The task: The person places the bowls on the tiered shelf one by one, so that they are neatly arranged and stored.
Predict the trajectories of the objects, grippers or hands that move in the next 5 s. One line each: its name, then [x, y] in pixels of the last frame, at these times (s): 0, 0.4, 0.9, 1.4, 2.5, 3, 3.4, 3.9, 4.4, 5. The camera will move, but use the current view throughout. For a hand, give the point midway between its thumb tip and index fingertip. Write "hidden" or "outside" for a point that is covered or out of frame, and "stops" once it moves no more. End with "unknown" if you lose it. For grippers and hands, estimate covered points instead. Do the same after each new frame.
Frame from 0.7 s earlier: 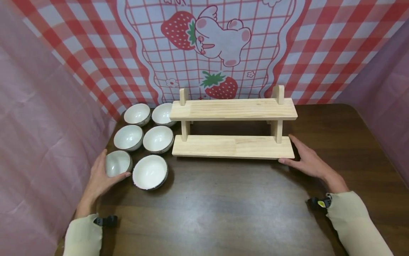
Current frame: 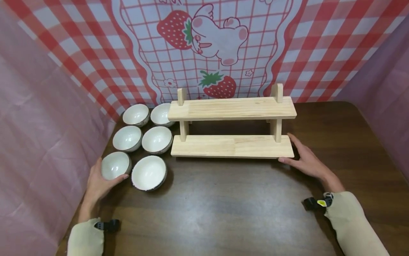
pale green-white bowl with brown rim: [116, 166] [116, 166] [116, 167] [113, 167] [121, 154] [135, 145] [150, 140] [173, 128] [193, 118] [213, 109]
left hand: [118, 165] [118, 166] [117, 166] [115, 166] [123, 152] [139, 144] [154, 138] [176, 126] [196, 115] [216, 106]

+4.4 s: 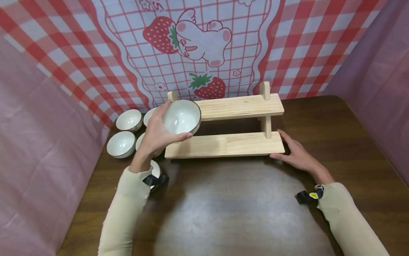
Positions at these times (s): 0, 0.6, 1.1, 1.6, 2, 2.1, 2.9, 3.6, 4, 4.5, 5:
pale green-white bowl with brown rim: [181, 119] [201, 110] [219, 104] [236, 97] [247, 94] [249, 94] [256, 93] [260, 93] [259, 94] stops
left hand: [185, 117] [204, 107] [221, 101] [238, 95] [248, 92] [250, 92] [258, 92] [261, 91] [259, 86] [247, 87] [223, 92]

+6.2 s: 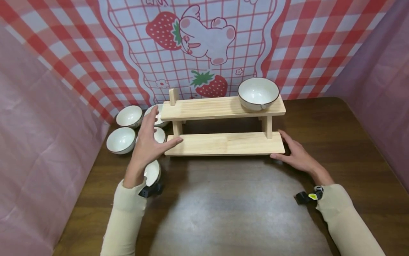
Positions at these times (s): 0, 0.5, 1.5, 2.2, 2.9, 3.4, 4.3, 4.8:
white bowl with blue patterned outside: [147, 174] [147, 174] [147, 174] [144, 172] [144, 172] [145, 172] [141, 171] [143, 164]
left hand: [173, 122] [153, 135] [143, 157] [149, 166] [148, 171] [147, 171] [144, 169] [147, 162]

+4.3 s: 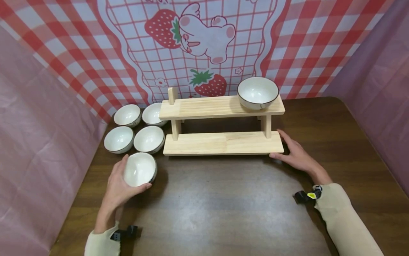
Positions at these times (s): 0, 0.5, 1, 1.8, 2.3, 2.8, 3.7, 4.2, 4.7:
white bowl with blue patterned outside: [140, 171] [142, 164] [151, 152] [167, 130] [182, 117] [194, 106] [213, 96] [218, 94] [218, 94]
left hand: [143, 168] [146, 161] [155, 150] [171, 128] [185, 115] [197, 104] [215, 94] [220, 92] [220, 91]

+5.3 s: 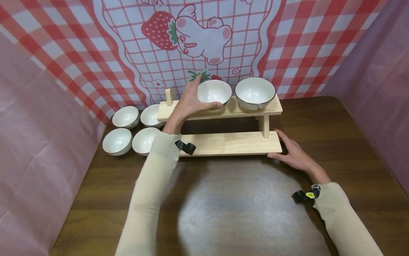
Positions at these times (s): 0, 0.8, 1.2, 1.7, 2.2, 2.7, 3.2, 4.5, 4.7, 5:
left hand: [214, 89] [184, 89] [162, 93] [138, 102] [119, 114] [109, 125] [115, 131] [125, 139] stops

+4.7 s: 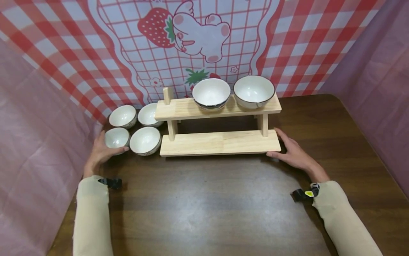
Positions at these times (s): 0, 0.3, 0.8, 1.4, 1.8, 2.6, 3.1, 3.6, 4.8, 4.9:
pale green-white bowl with thin dark rim: [117, 140] [117, 140] [115, 140] [108, 142] [107, 140] [115, 127] [121, 121] [132, 113] [167, 99] [169, 99]
left hand: [121, 139] [121, 140] [121, 140] [114, 141] [111, 138] [119, 124] [125, 118] [137, 110] [170, 97] [171, 97]

